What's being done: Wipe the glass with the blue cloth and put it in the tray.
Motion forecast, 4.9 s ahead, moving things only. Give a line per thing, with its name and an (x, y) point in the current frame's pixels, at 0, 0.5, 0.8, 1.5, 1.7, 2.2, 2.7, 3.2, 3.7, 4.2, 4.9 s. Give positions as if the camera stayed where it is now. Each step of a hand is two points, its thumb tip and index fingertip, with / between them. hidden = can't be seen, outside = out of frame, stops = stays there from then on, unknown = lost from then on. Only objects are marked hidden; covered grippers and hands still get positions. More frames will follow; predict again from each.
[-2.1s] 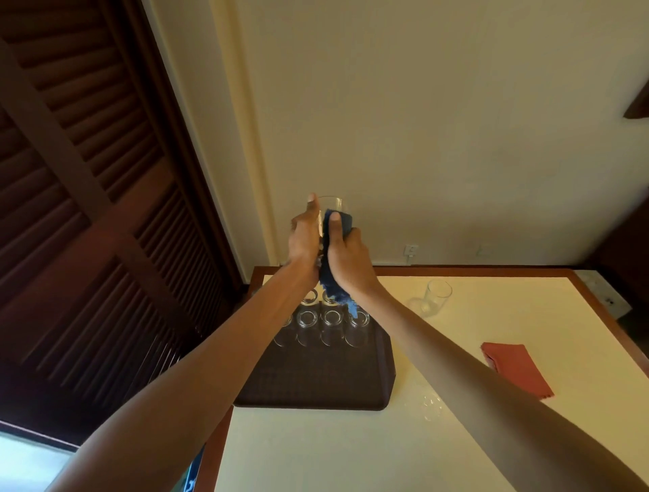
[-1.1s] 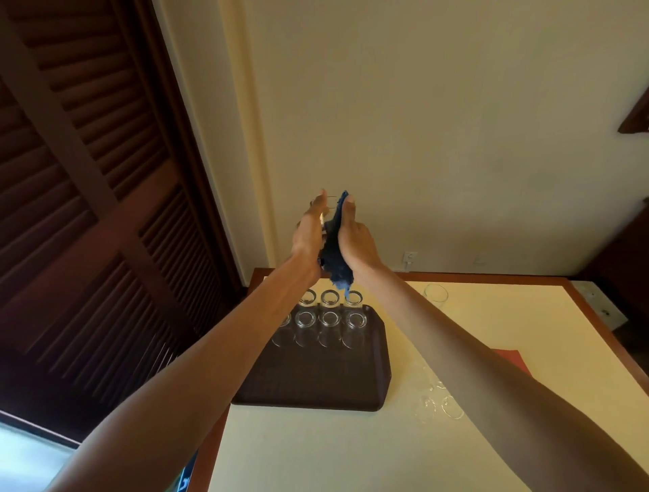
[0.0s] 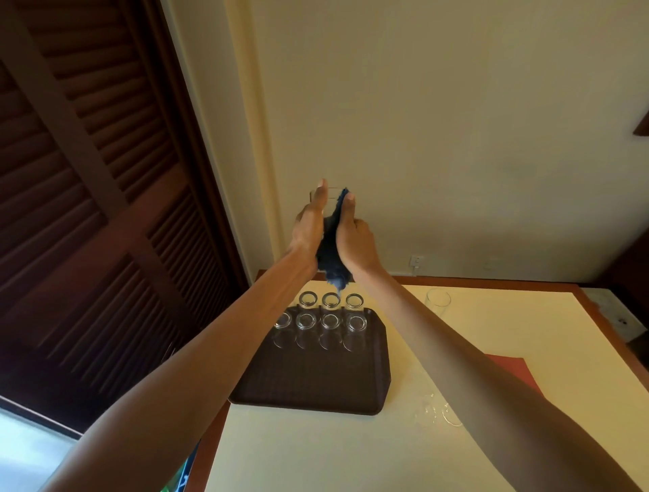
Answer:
clear drinking glass: (330, 216) (332, 217) (325, 217) (315, 209) (321, 217) (313, 238) (318, 237) (321, 239) (324, 246) (336, 255) (298, 345)
blue cloth: (331, 246) (337, 245) (323, 257) (320, 264) (331, 263) (342, 269) (348, 266) (353, 266) (356, 272) (359, 285) (356, 361)
left hand: (325, 177)/(339, 207) (329, 180)/(348, 210) (315, 185)/(324, 207) (320, 171)/(303, 181) (333, 193)/(315, 182) (310, 214)/(297, 224) (311, 213)/(300, 222) (308, 215)/(303, 228) (312, 218)/(307, 232) (329, 228)/(319, 238) (310, 340)/(293, 326)
right hand: (348, 197)/(324, 235) (353, 189)/(332, 226) (331, 206)/(325, 232) (339, 223)/(313, 237) (349, 219)/(314, 230) (333, 239)/(318, 258) (337, 233)/(325, 254) (343, 230)/(331, 258) (341, 238)/(326, 268) (359, 249)/(340, 277) (361, 316)/(347, 343)

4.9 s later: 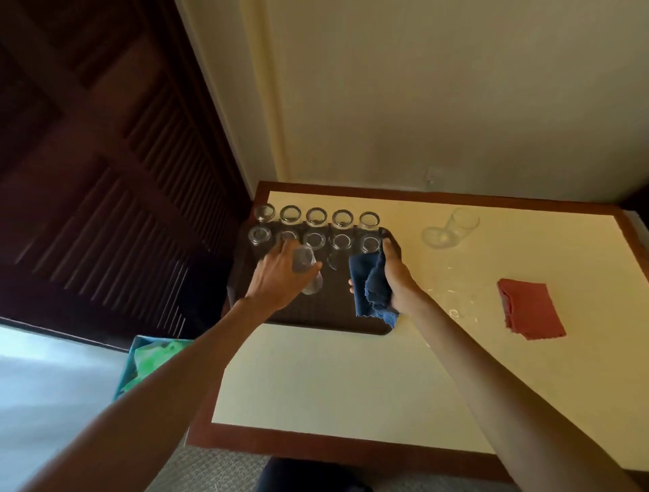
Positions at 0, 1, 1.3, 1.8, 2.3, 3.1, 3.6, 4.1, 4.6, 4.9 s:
clear drinking glass: (307, 269) (295, 291) (295, 291) (295, 291) (295, 291) (295, 291) (295, 291) (295, 291) (299, 282) (300, 262)
blue cloth: (371, 286) (328, 271) (331, 243) (324, 162) (317, 177) (333, 204) (313, 245) (327, 268) (328, 285) (326, 273)
left hand: (320, 264)/(301, 248) (313, 225)/(306, 239) (318, 209)/(319, 206) (300, 120)/(287, 108) (295, 188)/(305, 156) (316, 203)/(315, 193) (303, 227)/(299, 217) (290, 308)/(283, 266) (308, 304)/(298, 272) (302, 288)/(306, 242)
right hand: (381, 238)/(361, 267) (332, 249)/(324, 256) (324, 215)/(324, 232) (358, 126)/(350, 146) (320, 207)/(328, 169) (340, 216)/(357, 213) (297, 255)/(292, 252) (321, 254)/(319, 285) (324, 270)/(325, 306) (309, 260)/(325, 293)

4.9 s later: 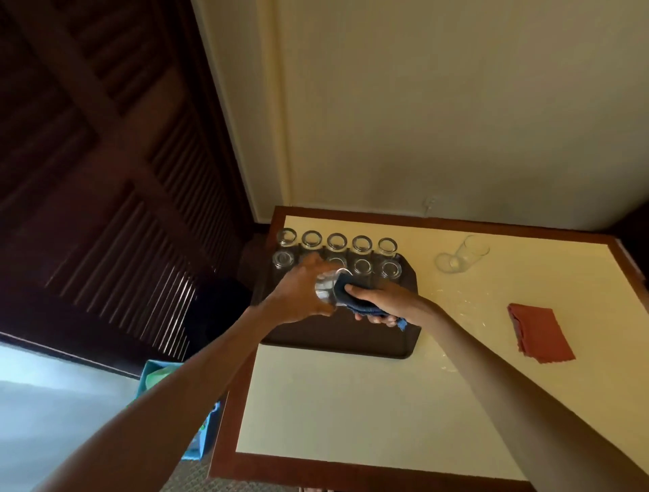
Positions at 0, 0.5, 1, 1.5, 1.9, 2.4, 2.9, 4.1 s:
clear drinking glass: (331, 286) (359, 233) (375, 222) (361, 213) (357, 205) (367, 193) (364, 186) (370, 192)
blue cloth: (360, 297) (396, 252) (380, 236) (359, 206) (352, 208) (368, 210) (361, 176) (371, 183)
left hand: (334, 312)/(336, 267) (361, 240)/(356, 192) (349, 189)/(359, 219) (339, 194)/(350, 213) (339, 169)/(343, 196) (336, 148)/(337, 179) (345, 144)/(350, 178) (365, 155)/(366, 179)
right hand: (345, 284)/(358, 317) (383, 240)/(375, 248) (364, 212)/(393, 235) (388, 197)/(382, 194) (361, 208)/(367, 204) (342, 190)/(354, 219) (378, 183)/(380, 179) (393, 181)/(402, 182)

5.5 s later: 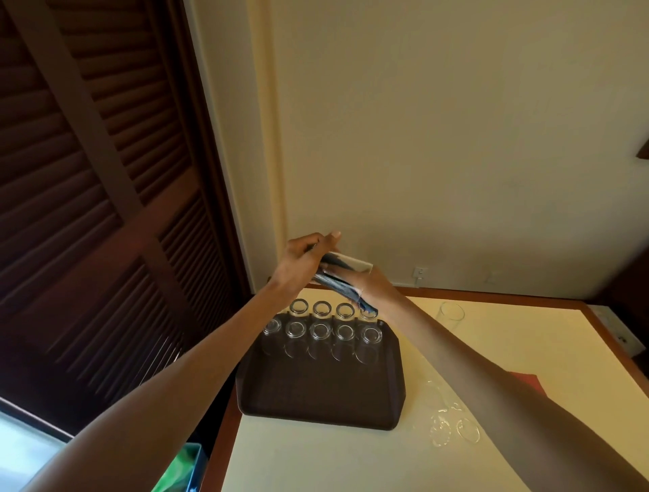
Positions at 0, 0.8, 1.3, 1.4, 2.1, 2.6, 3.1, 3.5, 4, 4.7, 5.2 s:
clear drinking glass: (341, 272) (331, 272) (292, 266) (280, 271) (266, 343) (268, 354) (267, 351) (266, 354) stops
blue cloth: (343, 284) (332, 264) (332, 303) (332, 305) (320, 345) (307, 349) (312, 358) (367, 337) (479, 335) (485, 336) (444, 303)
clear drinking glass: (449, 315) (449, 315) (449, 315) (449, 315) (449, 315) (449, 315) (449, 315) (449, 315) (449, 315) (449, 312) (435, 277)
left hand: (335, 232)/(335, 257) (329, 244)/(333, 261) (292, 245)/(277, 247) (280, 251)/(269, 251) (274, 357)/(267, 328) (271, 368)/(266, 341) (276, 355)/(266, 330) (311, 318)/(313, 308) (416, 314)/(412, 303) (461, 326)/(442, 306) (445, 275)/(423, 267)
right hand: (326, 274)/(336, 286) (361, 266)/(353, 268) (314, 284)/(315, 296) (318, 286)/(318, 297) (319, 327)/(318, 331) (313, 332)/(310, 337) (300, 321)/(304, 344) (362, 302)/(355, 315) (476, 313)/(476, 319) (496, 322)/(490, 328) (459, 279)/(439, 290)

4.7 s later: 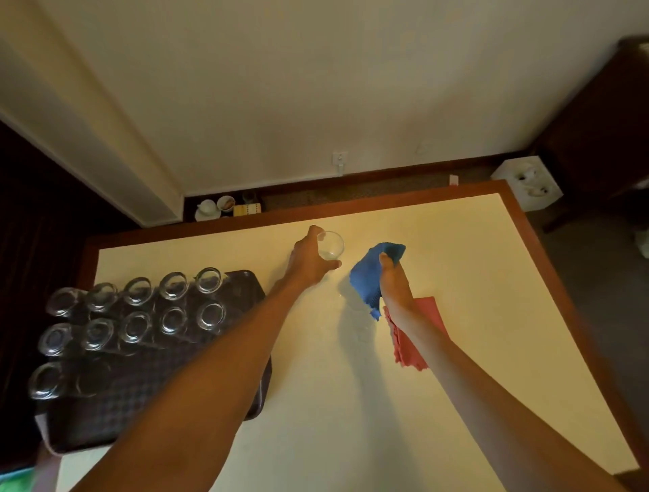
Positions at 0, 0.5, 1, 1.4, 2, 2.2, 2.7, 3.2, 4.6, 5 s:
blue cloth: (370, 274) (291, 263) (106, 280) outside outside outside outside outside outside outside
clear drinking glass: (328, 246) (257, 236) outside outside outside outside outside outside outside outside
left hand: (341, 264)/(321, 238) (265, 235)/(241, 218) outside outside outside outside outside outside outside outside
right hand: (381, 256)/(379, 258) (306, 223)/(285, 240) (88, 236)/(127, 248) outside outside outside outside outside outside outside

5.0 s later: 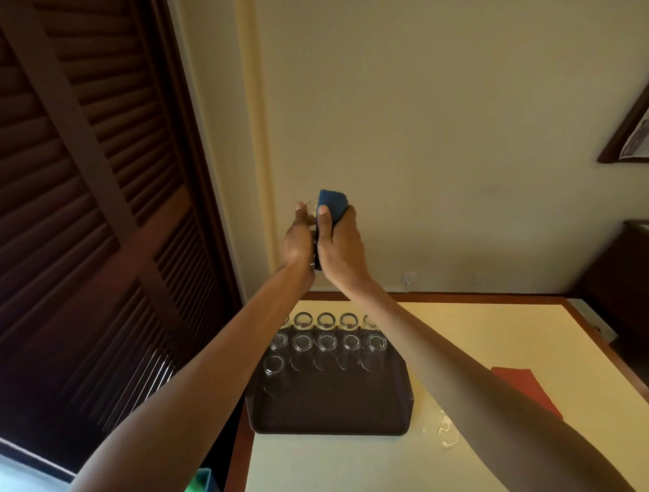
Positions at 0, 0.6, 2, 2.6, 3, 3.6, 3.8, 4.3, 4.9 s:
blue cloth: (331, 211) (329, 205) (340, 228) (337, 226) (320, 272) (335, 265) (341, 265) (344, 270) (344, 273)
clear drinking glass: (313, 231) (315, 229) (331, 231) (331, 235) (308, 213) (322, 234) (327, 240) (324, 249) (315, 247)
left hand: (300, 206)/(326, 220) (309, 194)/(332, 209) (309, 194)/(334, 208) (315, 198)/(330, 214) (311, 188)/(309, 200) (320, 213)/(306, 227) (318, 213)/(307, 229) (313, 221)/(308, 240) (307, 221)/(297, 236)
right hand: (324, 205)/(327, 213) (321, 198)/(328, 202) (350, 186)/(326, 216) (346, 189)/(326, 217) (333, 223)/(305, 250) (350, 225)/(328, 250) (358, 231)/(333, 255) (358, 233)/(335, 263) (345, 235)/(331, 266)

